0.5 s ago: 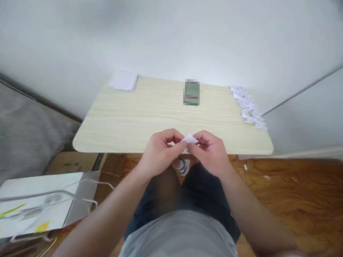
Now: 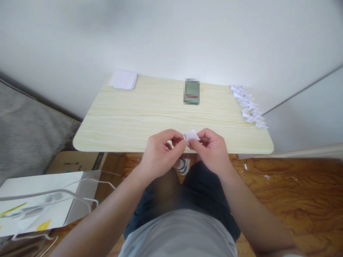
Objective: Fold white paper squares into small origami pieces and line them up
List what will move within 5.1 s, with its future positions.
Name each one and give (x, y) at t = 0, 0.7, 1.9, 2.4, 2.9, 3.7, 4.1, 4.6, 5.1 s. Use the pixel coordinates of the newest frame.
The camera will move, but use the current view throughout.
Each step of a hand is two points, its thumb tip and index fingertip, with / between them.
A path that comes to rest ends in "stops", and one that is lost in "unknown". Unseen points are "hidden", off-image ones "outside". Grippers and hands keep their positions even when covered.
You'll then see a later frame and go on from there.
small white origami piece: (191, 136) (193, 140) (190, 141) (191, 140) (190, 142) (186, 143) stops
right hand: (190, 141)/(193, 141) (191, 143)/(190, 141) (192, 143)/(188, 133) (191, 143)/(191, 137) (191, 144)/(191, 144) (190, 141)/(185, 141) (190, 140)/(188, 140) stops

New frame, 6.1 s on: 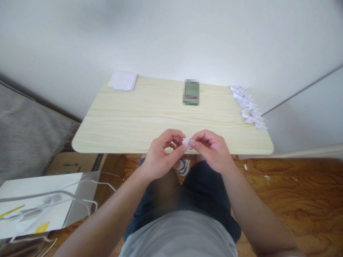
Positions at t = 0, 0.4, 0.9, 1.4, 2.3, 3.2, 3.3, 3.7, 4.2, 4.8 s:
left hand: (187, 146)/(185, 140) (184, 149)/(184, 146) (180, 145)/(180, 144) (180, 145)/(181, 143) (184, 138)/(184, 138) (184, 145)/(184, 145) (184, 145)/(184, 145) stops
right hand: (191, 142)/(192, 142) (189, 145)/(189, 146) (185, 141)/(185, 142) (187, 142)/(186, 143) (194, 149)/(196, 151) (193, 145)/(191, 146) (193, 145)/(191, 145) (192, 143)/(192, 144) (190, 142)/(192, 145) (187, 141)/(192, 144)

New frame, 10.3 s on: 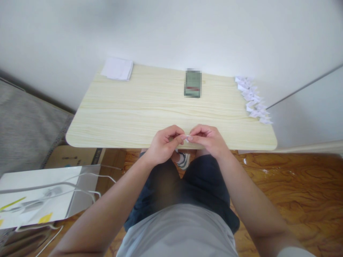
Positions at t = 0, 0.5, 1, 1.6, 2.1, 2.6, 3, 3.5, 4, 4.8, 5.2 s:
left hand: (186, 138)/(185, 140) (185, 135)/(185, 139) (184, 134)/(183, 138) (183, 133)/(180, 131) (183, 132)/(181, 131) (186, 135)/(185, 133) (187, 135)/(189, 131) (188, 135)/(191, 132) (185, 133)/(186, 130) (183, 136)/(186, 136) (181, 136)/(184, 137)
right hand: (188, 140)/(191, 138) (191, 136)/(192, 137) (192, 136)/(194, 138) (193, 133)/(194, 133) (193, 134)/(194, 134) (191, 133)/(193, 132) (190, 133)/(194, 135) (191, 134)/(193, 132) (189, 135)/(194, 129) (187, 136)/(187, 137) (189, 136)/(188, 138)

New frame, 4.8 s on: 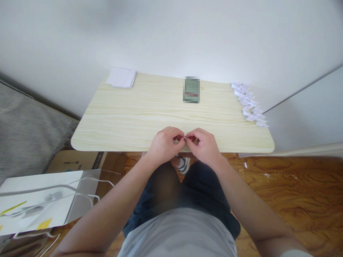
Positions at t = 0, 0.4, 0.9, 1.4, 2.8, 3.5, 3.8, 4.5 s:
left hand: (182, 139)/(185, 139) (180, 139)/(183, 140) (182, 137)/(185, 138) (182, 138)/(185, 138) (190, 140)/(187, 138) (185, 139)/(183, 139) stops
right hand: (186, 139)/(186, 140) (188, 139)/(187, 142) (188, 135)/(188, 133) (191, 136)/(188, 134) (189, 136)/(191, 135) (188, 139)/(189, 137) stops

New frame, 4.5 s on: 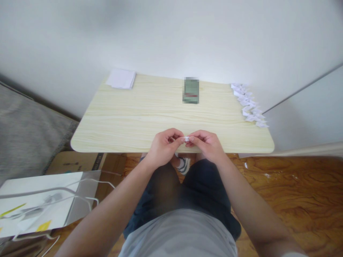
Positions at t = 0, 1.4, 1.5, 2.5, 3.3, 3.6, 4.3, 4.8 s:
small white origami piece: (186, 139) (190, 131) (191, 130) hidden (250, 125) stops
white paper square: hidden hidden hidden hidden (117, 75) (117, 75) (172, 95) (181, 93)
left hand: (186, 138)/(185, 140) (186, 130)/(186, 130) (187, 130)/(187, 130) (188, 129)/(187, 129) (127, 87)/(121, 81) (119, 85)/(113, 79) (172, 92)/(174, 98) (175, 91)/(173, 91)
right hand: (190, 138)/(188, 139) (194, 132)/(195, 133) (196, 131)/(195, 131) unknown

